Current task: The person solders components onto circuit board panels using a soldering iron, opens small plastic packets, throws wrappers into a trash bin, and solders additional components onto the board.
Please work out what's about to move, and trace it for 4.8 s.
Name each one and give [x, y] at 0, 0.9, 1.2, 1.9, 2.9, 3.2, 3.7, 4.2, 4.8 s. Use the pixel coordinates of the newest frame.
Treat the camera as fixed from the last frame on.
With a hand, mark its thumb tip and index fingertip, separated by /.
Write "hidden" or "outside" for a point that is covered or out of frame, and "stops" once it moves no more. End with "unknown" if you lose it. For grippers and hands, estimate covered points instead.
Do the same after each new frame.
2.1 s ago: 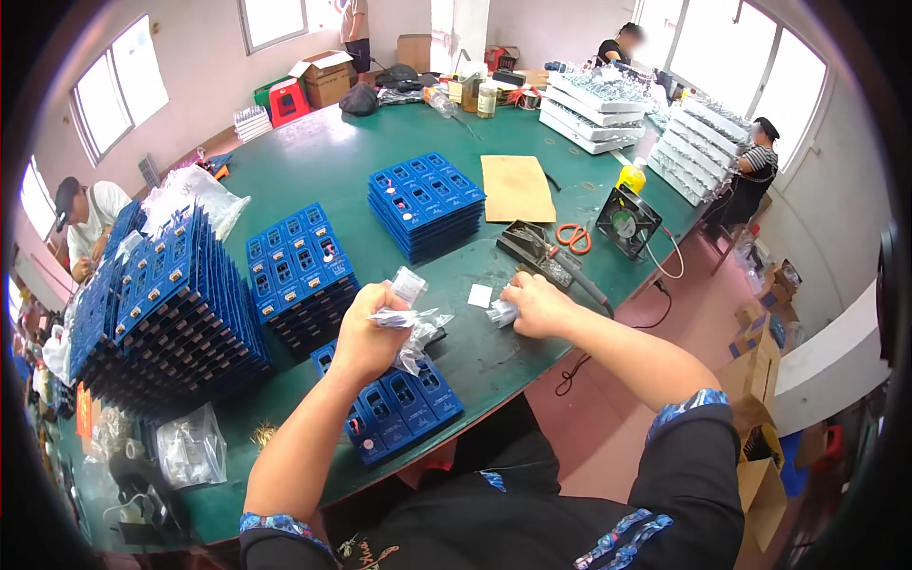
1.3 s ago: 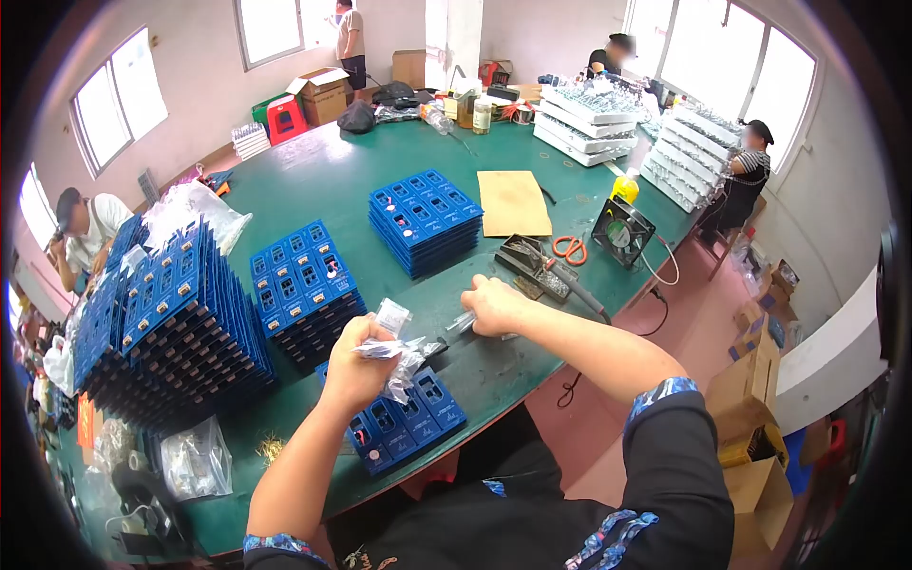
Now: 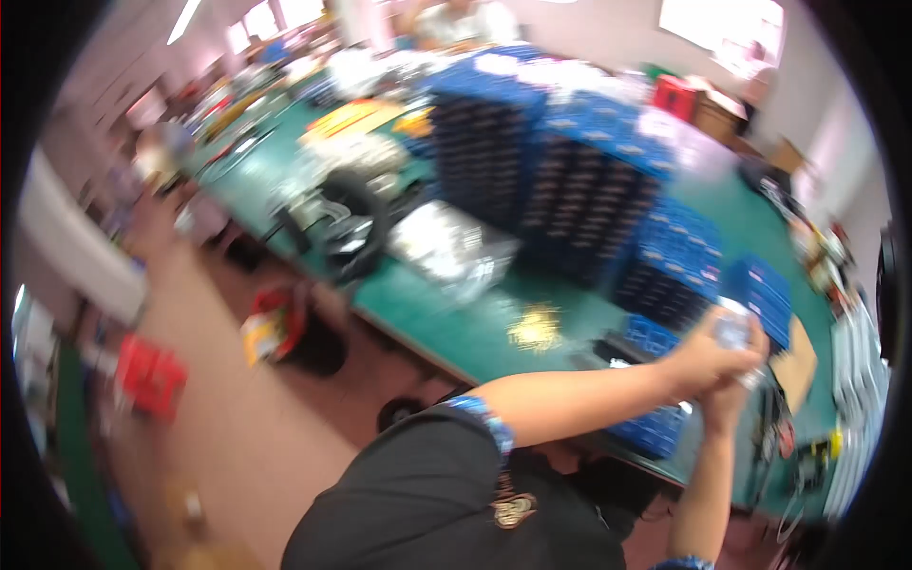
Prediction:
bunch of empty clear plastic wrappers: [734, 333] [635, 294] [541, 288] [283, 345] [297, 348] [289, 341] [307, 400] stops
black trash bin with red liner: [296, 331] [296, 331] [296, 331] [296, 331] [296, 331] [296, 331] [290, 324] [316, 377] [345, 383]
left hand: [752, 362]/[744, 320] [626, 317]/[623, 283] [510, 292]/[499, 258] [265, 336]/[255, 329] [301, 336]/[286, 338] [287, 322]/[271, 328] [307, 339]/[302, 333] [342, 396]/[336, 393] [333, 393]/[327, 392]
right hand: [714, 347]/[741, 324] [614, 401]/[659, 255] [666, 354]/[672, 216] [526, 424]/[526, 408] [503, 411]/[516, 383] [503, 409]/[518, 381] [506, 408]/[521, 382] [499, 405]/[510, 383] [626, 436]/[629, 430]

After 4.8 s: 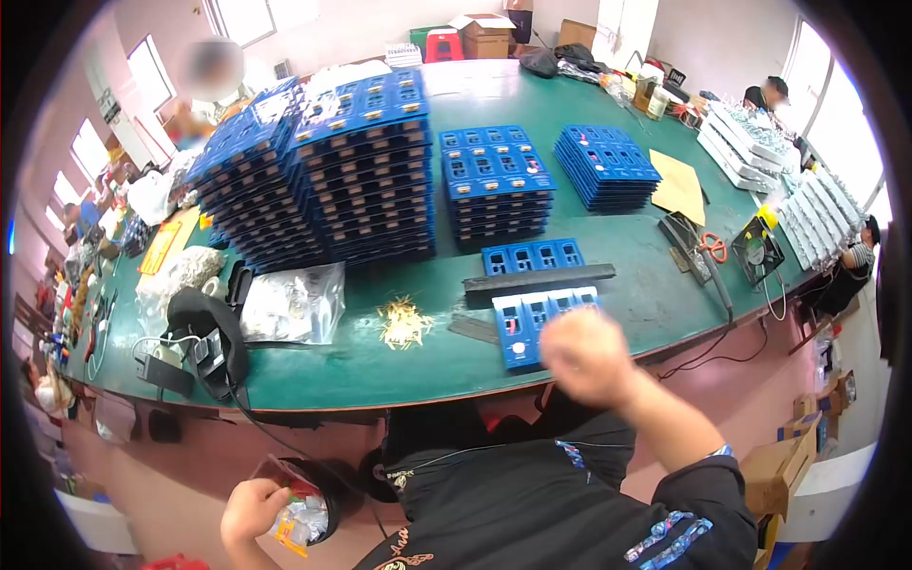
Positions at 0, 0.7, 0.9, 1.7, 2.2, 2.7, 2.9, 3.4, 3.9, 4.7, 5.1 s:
long black foam strip: [539, 281] [592, 258] [643, 264] [643, 272] stops
blue circuit board panel with white sticker: [543, 301] [543, 301] [543, 301] [547, 295] [547, 295] [548, 297] [548, 297] [546, 296] [548, 295] [549, 257] [523, 251]
left hand: [291, 499]/[287, 502] [561, 369]/[558, 333] [496, 334]/[489, 325] [512, 353]/[493, 324] [511, 354]/[496, 322] [505, 346]/[497, 322] [500, 320]/[493, 310] [501, 300]/[493, 300] [502, 297]/[496, 299] [490, 287]/[478, 256] [463, 293]/[441, 244]
right hand: [546, 359]/[543, 352] [632, 284]/[632, 266] [665, 289]/[667, 278] [606, 331]/[602, 310] [605, 330]/[601, 303] [605, 327]/[601, 305] [598, 299]/[598, 290] [585, 277]/[589, 281] [588, 272]/[589, 276] [610, 228]/[604, 231] [595, 219]/[584, 223]

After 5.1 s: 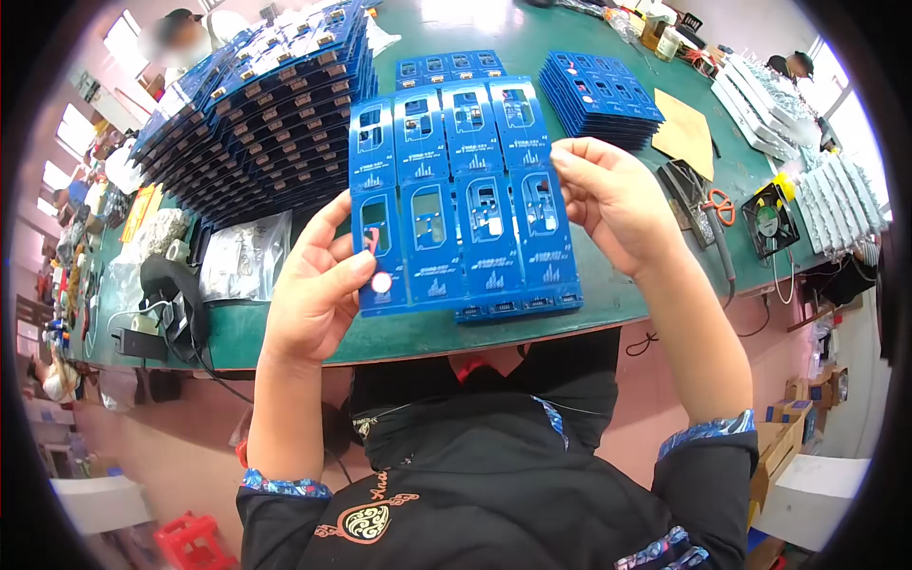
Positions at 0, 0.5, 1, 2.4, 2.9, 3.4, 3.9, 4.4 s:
blue circuit board panel with white sticker: [460, 197] [327, 275] [278, 291] [262, 302] [274, 302] [270, 304] [266, 306] [277, 307]
left hand: [366, 256]/[358, 193] [274, 347]/[264, 296] [240, 365]/[228, 322] [232, 372]/[219, 335] [239, 369]/[228, 331] [239, 373]/[227, 334] [235, 376]/[224, 339] [241, 373]/[232, 335]
right hand: [556, 158]/[544, 163] [468, 267]/[471, 258] [474, 272]/[470, 262] [379, 257]/[377, 248] [462, 268]/[462, 261] [457, 262]/[461, 255] [408, 248]/[407, 243] [470, 274]/[449, 270]

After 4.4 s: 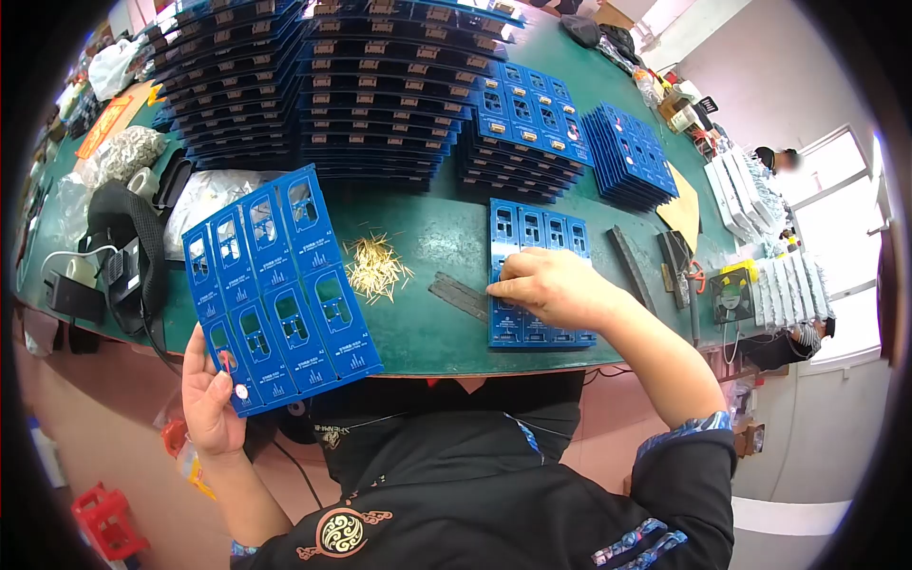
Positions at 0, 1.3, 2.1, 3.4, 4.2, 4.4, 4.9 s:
blue circuit board panel with white sticker: [279, 292] [284, 299] [285, 298] [284, 293] [285, 292] [327, 286] [596, 340]
left hand: [227, 375]/[208, 316] [231, 381]/[214, 321] [233, 380]/[214, 322] [232, 377]/[213, 315] [239, 375]/[219, 310] [276, 374]/[254, 299] [545, 365]/[538, 326]
right hand: [519, 302]/[497, 292] [503, 295]/[498, 290] [498, 290]/[492, 283] [510, 307]/[512, 297] [422, 246]/[434, 240] [455, 250]/[452, 250] [627, 376]/[621, 352]

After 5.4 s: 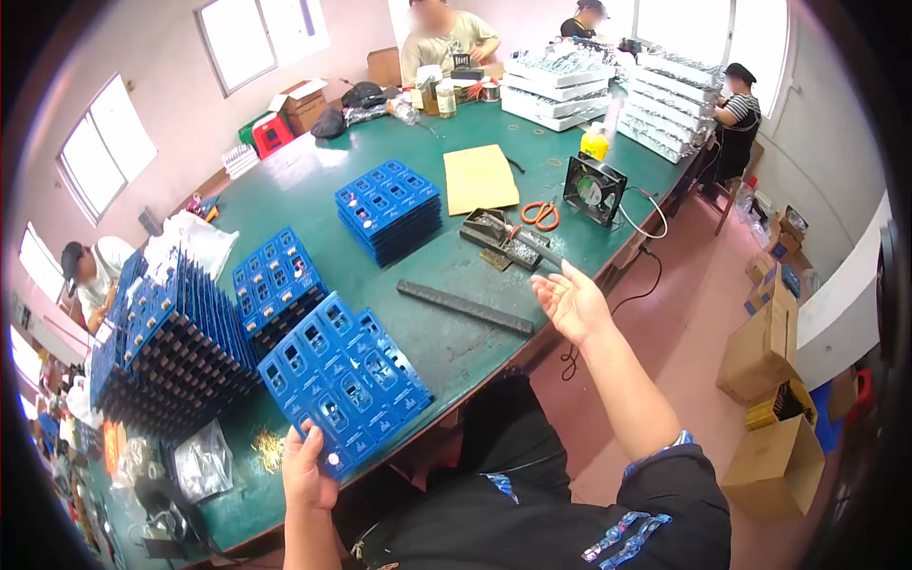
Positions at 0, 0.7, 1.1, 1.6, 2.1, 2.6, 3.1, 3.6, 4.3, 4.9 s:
blue circuit board panel with white sticker: [332, 385] [319, 394] [326, 392] [324, 396] [308, 401] [312, 404] [317, 416] [320, 422] stops
grey and red soldering iron: [544, 254] [594, 223] [574, 248] [569, 277] [577, 269] [548, 269] [511, 306] [394, 399] [380, 415] [373, 420]
left hand: [319, 429]/[318, 415] [296, 440]/[296, 422] [301, 439]/[300, 423] [299, 442]/[300, 425] [286, 449]/[289, 434] [285, 451]/[288, 435] [289, 457]/[295, 441] [298, 467]/[306, 445] [310, 457]/[310, 452] [309, 455]/[309, 452]
right hand: [564, 263]/[545, 272] [633, 238]/[620, 228] [589, 242]/[584, 243] [573, 284]/[565, 266] [576, 281]/[570, 264] [547, 278]/[545, 264] [531, 320]/[521, 293] [391, 407]/[379, 383] [365, 417]/[362, 407] [359, 426]/[355, 415]

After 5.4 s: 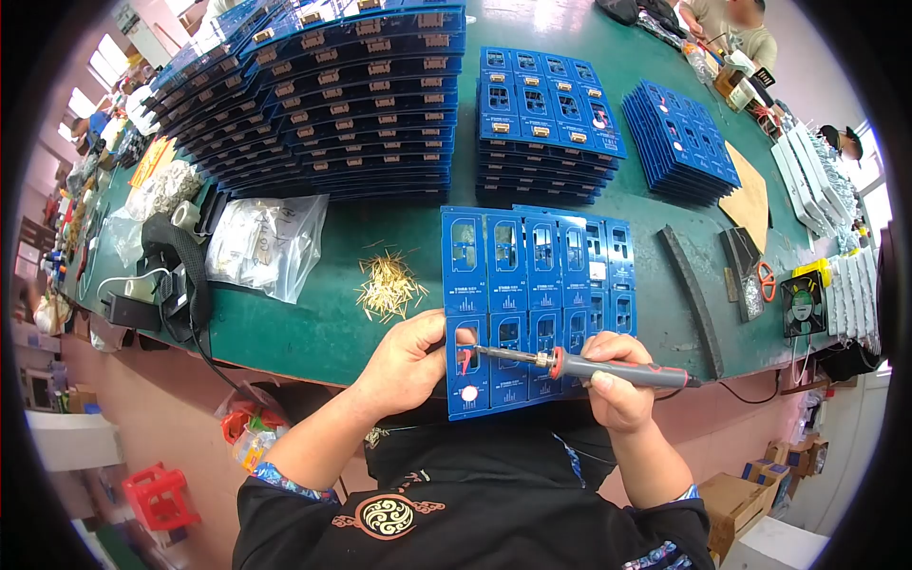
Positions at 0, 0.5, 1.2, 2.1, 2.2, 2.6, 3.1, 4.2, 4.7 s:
grey and red soldering iron: [586, 368] [586, 366] [585, 367] [590, 367] [596, 362] [594, 352] [603, 354] [726, 369] [781, 315]
left hand: [464, 347]/[473, 347] [464, 348]/[471, 346] [462, 347]/[472, 341] [460, 354]/[464, 342] [454, 349]/[458, 341] [432, 323]/[432, 318] [356, 350]/[358, 344] [182, 429]/[180, 426] [386, 375]/[380, 347]
right hand: [596, 381]/[591, 361] [596, 381]/[593, 361] [592, 381]/[592, 358] [602, 377]/[597, 354] [607, 371]/[600, 350] [605, 363]/[599, 338] [618, 371]/[612, 338] [744, 388]/[737, 357] [792, 318]/[784, 316]

